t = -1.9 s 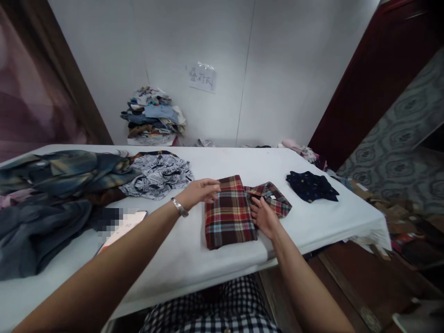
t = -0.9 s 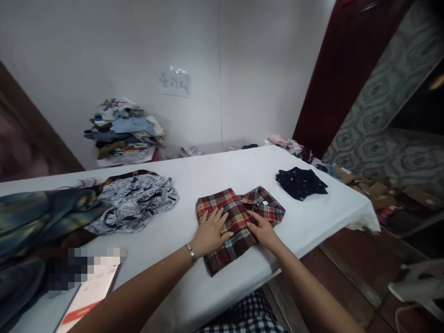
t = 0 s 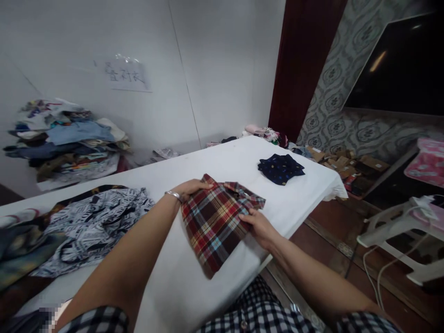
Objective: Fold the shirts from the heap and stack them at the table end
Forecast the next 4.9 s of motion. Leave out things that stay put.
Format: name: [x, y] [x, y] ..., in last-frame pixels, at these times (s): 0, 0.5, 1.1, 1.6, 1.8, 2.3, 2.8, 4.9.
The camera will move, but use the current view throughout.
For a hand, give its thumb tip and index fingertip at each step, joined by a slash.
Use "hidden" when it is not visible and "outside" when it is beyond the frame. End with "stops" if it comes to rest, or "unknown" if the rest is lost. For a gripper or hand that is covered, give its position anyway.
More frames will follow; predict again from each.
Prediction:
red plaid shirt: [219, 220] [132, 235] hidden hidden hidden hidden hidden [281, 160]
left hand: [214, 186]/[213, 190] [172, 242]/[173, 234] [181, 235]/[184, 233] [163, 227]/[157, 221] [191, 222]/[185, 208] [184, 222]/[178, 213] [180, 216]/[183, 220] unknown
right hand: [238, 213]/[238, 209] [228, 212]/[223, 207] [223, 217]/[221, 214] [214, 217]/[210, 200] [202, 225]/[199, 206] [216, 229]/[212, 218] [222, 260]/[215, 272] [288, 161]/[296, 159]

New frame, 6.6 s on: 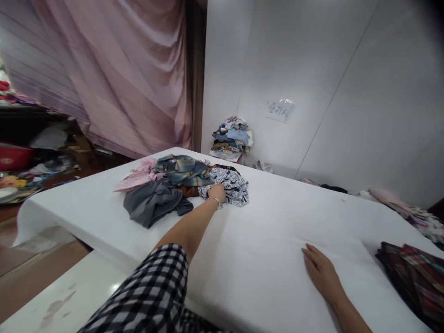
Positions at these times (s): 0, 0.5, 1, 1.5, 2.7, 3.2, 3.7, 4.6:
black and white newspaper-print shirt: [229, 185] [258, 214] [253, 214] [267, 212] [270, 220] [275, 213] [283, 239] [282, 226]
left hand: [226, 190]/[226, 186] [300, 254]/[303, 259] unknown
right hand: [306, 258]/[300, 251] [305, 260]/[302, 250] [304, 256]/[317, 232] [324, 230]/[319, 229] [349, 240]/[346, 244] [421, 233]/[389, 217] [383, 264]/[385, 264] [307, 306]/[320, 268]

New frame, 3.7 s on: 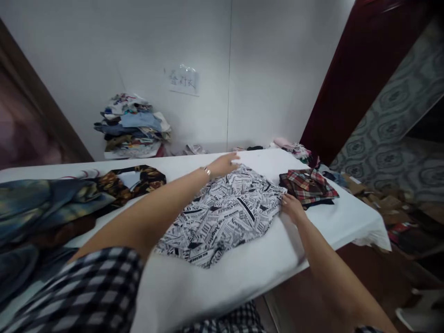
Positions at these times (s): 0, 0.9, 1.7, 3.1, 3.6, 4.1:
black and white newspaper-print shirt: [222, 215] [209, 210] [219, 218] hidden [229, 214] [216, 221]
left hand: [239, 166]/[241, 159] [224, 237]/[217, 246] [174, 240]/[183, 234] [194, 160]/[185, 150] [206, 265]/[205, 244] [155, 275]/[175, 260]
right hand: [280, 193]/[282, 192] [242, 261]/[245, 225] [280, 242]/[273, 237] unknown

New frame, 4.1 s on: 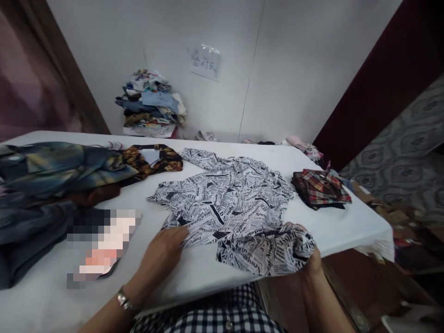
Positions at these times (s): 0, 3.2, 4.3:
black and white newspaper-print shirt: [232, 205] [216, 211] [217, 210]
left hand: [173, 244]/[190, 234] [144, 222]/[141, 226] [145, 217]/[147, 213]
right hand: [297, 233]/[291, 233] [286, 201]/[285, 203] [283, 212]/[282, 203]

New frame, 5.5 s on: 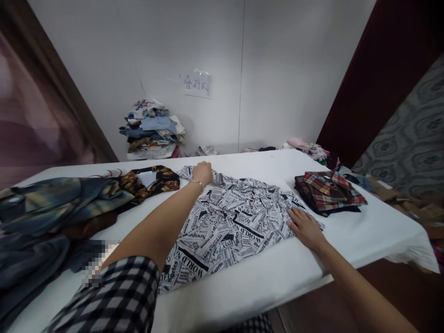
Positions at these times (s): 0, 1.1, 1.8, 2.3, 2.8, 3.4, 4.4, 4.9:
black and white newspaper-print shirt: [229, 222] [228, 223] [226, 226] [212, 237] [205, 238] [217, 231] [220, 230] [217, 227]
left hand: [213, 172]/[212, 171] [213, 176]/[210, 180] [217, 167]/[217, 171] [182, 153]/[178, 151] [158, 165]/[163, 167] [167, 238]/[170, 233] [175, 262]/[170, 267] unknown

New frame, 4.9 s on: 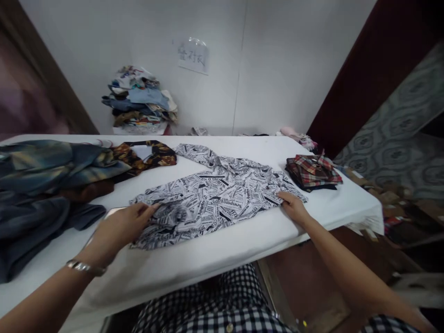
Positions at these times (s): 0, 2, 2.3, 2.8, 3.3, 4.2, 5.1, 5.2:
black and white newspaper-print shirt: [214, 199] [211, 194] [220, 196] [227, 201] [225, 199] [214, 204] [219, 202] [220, 201]
right hand: [284, 203]/[275, 198] [264, 205]/[263, 193] [264, 206]/[263, 195] [264, 208]/[263, 196] [263, 208]/[262, 196] [266, 170]/[265, 165] [246, 145]/[247, 146] [253, 136]/[253, 138]

